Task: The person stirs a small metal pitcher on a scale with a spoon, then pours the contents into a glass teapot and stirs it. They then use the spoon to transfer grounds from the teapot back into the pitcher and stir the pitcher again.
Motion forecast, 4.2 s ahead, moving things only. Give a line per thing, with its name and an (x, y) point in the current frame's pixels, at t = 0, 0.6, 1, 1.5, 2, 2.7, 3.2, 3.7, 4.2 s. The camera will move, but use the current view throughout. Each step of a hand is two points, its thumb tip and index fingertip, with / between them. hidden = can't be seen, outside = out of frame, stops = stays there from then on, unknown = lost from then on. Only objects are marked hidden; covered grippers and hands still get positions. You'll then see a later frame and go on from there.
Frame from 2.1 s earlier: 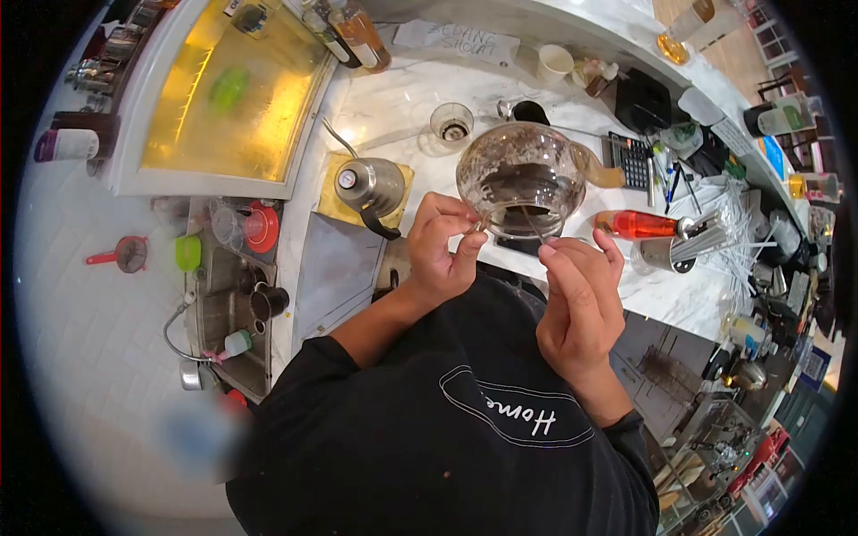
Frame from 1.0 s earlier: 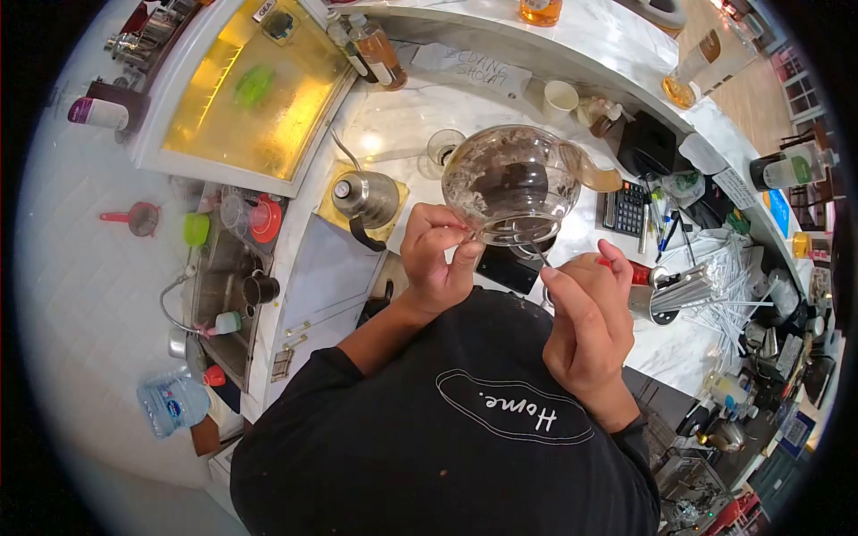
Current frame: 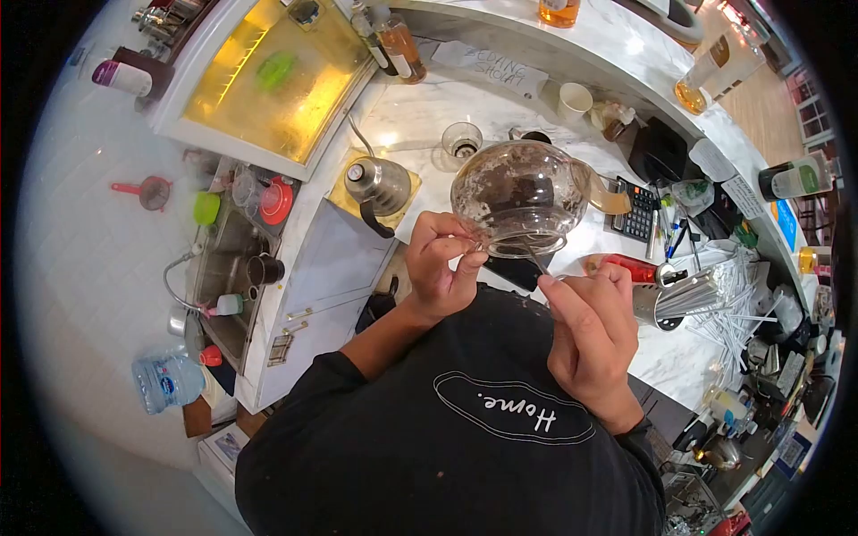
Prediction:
glass teapot: (519, 197) (503, 198) (506, 202) (502, 200) (510, 201) (518, 194) (485, 182) (482, 192) (484, 239)
short metal spoon: (532, 256) (531, 255) (522, 263) (520, 262) (523, 246) (556, 229) (586, 240) (595, 234) (513, 303)
left hand: (491, 248)/(469, 243) (475, 250)/(452, 245) (480, 250)/(458, 247) (475, 250)/(453, 245) (479, 242)/(461, 242) (489, 230)/(476, 230) (465, 220)/(457, 227) (457, 229)/(451, 234) (456, 284)/(439, 280)
right hand: (554, 305)/(548, 271) (551, 300)/(545, 271) (547, 300)/(539, 270) (544, 293)/(539, 268) (544, 279)/(541, 258) (585, 237)/(568, 224) (613, 260)/(602, 243) (602, 270)/(607, 252) (527, 327)/(526, 318)

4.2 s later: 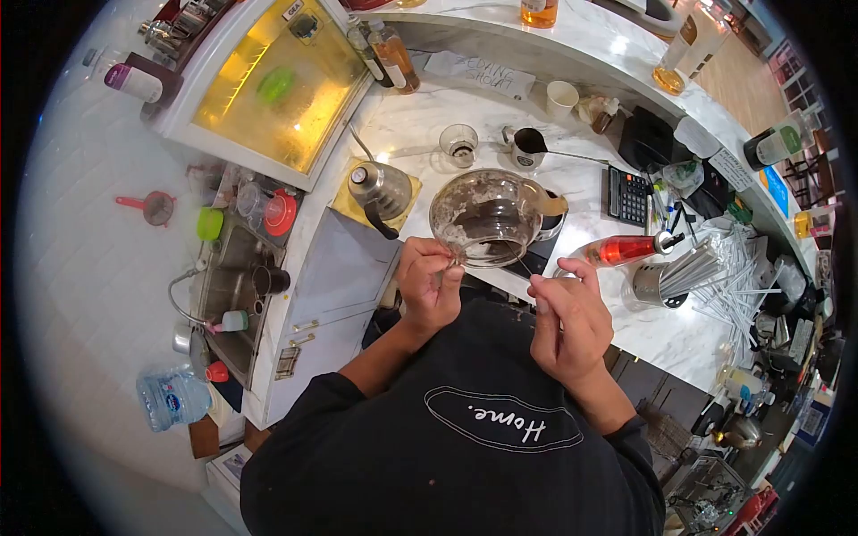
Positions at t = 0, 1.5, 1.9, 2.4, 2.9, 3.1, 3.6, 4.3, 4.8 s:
glass teapot: (487, 217) (476, 231) (460, 216) (469, 178) (488, 153) (501, 155) (505, 149) (498, 161) (495, 160)
short metal spoon: (520, 264) (500, 276) (494, 263) (501, 232) (515, 210) (527, 208) (554, 223) (576, 229) (569, 219)
left hand: (463, 262)/(447, 260) (450, 278)/(433, 277) (439, 264)/(421, 264) (443, 220)/(425, 219) (461, 186)/(445, 181) (470, 186)/(455, 180) (475, 178)/(462, 173) (466, 188)/(456, 192) (465, 191)/(454, 192)
right hand: (536, 290)/(535, 274) (513, 312)/(505, 298) (499, 295)/(488, 280) (503, 248)/(489, 223) (515, 205)/(511, 191) (538, 187)/(524, 180) (588, 222)/(576, 211) (591, 244)/(590, 233) (582, 249)/(579, 227)

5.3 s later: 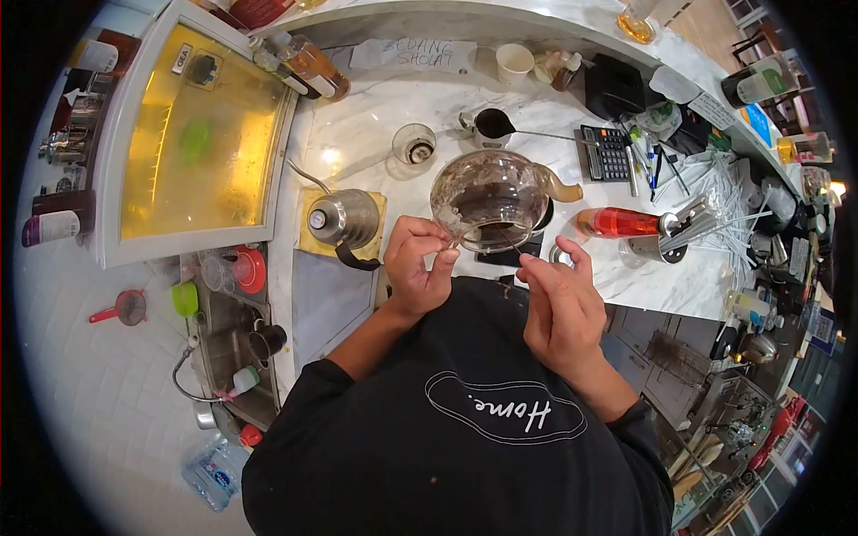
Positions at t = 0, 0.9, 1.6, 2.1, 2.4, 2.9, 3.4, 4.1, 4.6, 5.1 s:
glass teapot: (491, 200) (505, 190) (460, 171) (459, 168) (482, 184) (439, 198) stops
short metal spoon: (513, 247) (534, 232) (563, 220) (565, 216) (494, 208) (450, 195) stops
long twisted bar spoon: (548, 135) (548, 135) (548, 135) (548, 135) (548, 135) (548, 135) (550, 130) (553, 146) (611, 264) (590, 261)
left hand: (459, 244)/(440, 243) (471, 231)/(455, 230) (435, 214)/(430, 219) (433, 211)/(430, 217) (449, 225)/(438, 227) (417, 229)/(414, 236) (424, 225)/(421, 232) (413, 230)/(406, 222) (446, 221)/(438, 199) (502, 230)/(495, 210)
right hand: (529, 276)/(524, 252) (564, 224)/(543, 217) (604, 231)/(589, 220) (600, 245)/(595, 228) (510, 222)/(502, 203) (566, 176)/(566, 169) (562, 131)/(570, 124) (577, 163)/(568, 150) (678, 336)/(657, 305) (613, 282)/(605, 272)

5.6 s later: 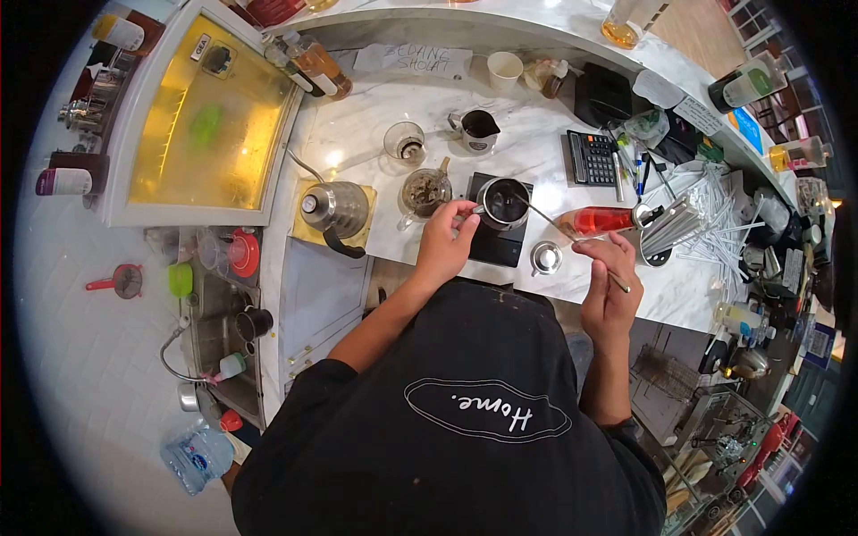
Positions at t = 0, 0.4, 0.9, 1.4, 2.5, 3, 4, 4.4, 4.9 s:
long twisted bar spoon: (566, 234) (574, 238) (577, 240) (575, 240) (581, 242) (586, 230) (576, 233) stops
right hand: (594, 255)/(582, 248) (597, 256)/(587, 251) (600, 251)/(592, 246) (590, 254)/(585, 250) (601, 252)/(596, 249) (611, 242)/(604, 240) (599, 244)/(593, 242) stops

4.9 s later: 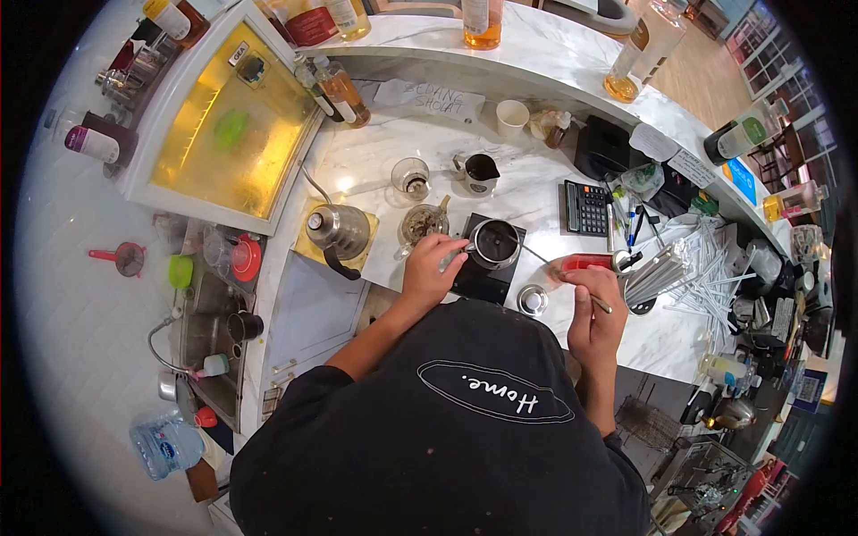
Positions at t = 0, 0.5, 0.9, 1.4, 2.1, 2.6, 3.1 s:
long twisted bar spoon: (552, 267) (561, 264) (560, 263) (550, 261) (552, 263) (552, 282) (573, 299)
right hand: (578, 281)/(569, 278) (587, 276)/(577, 271) (588, 277)/(578, 273) (568, 276)/(564, 268) (565, 278)/(563, 274) (567, 291)/(564, 285) (600, 323)/(587, 315)

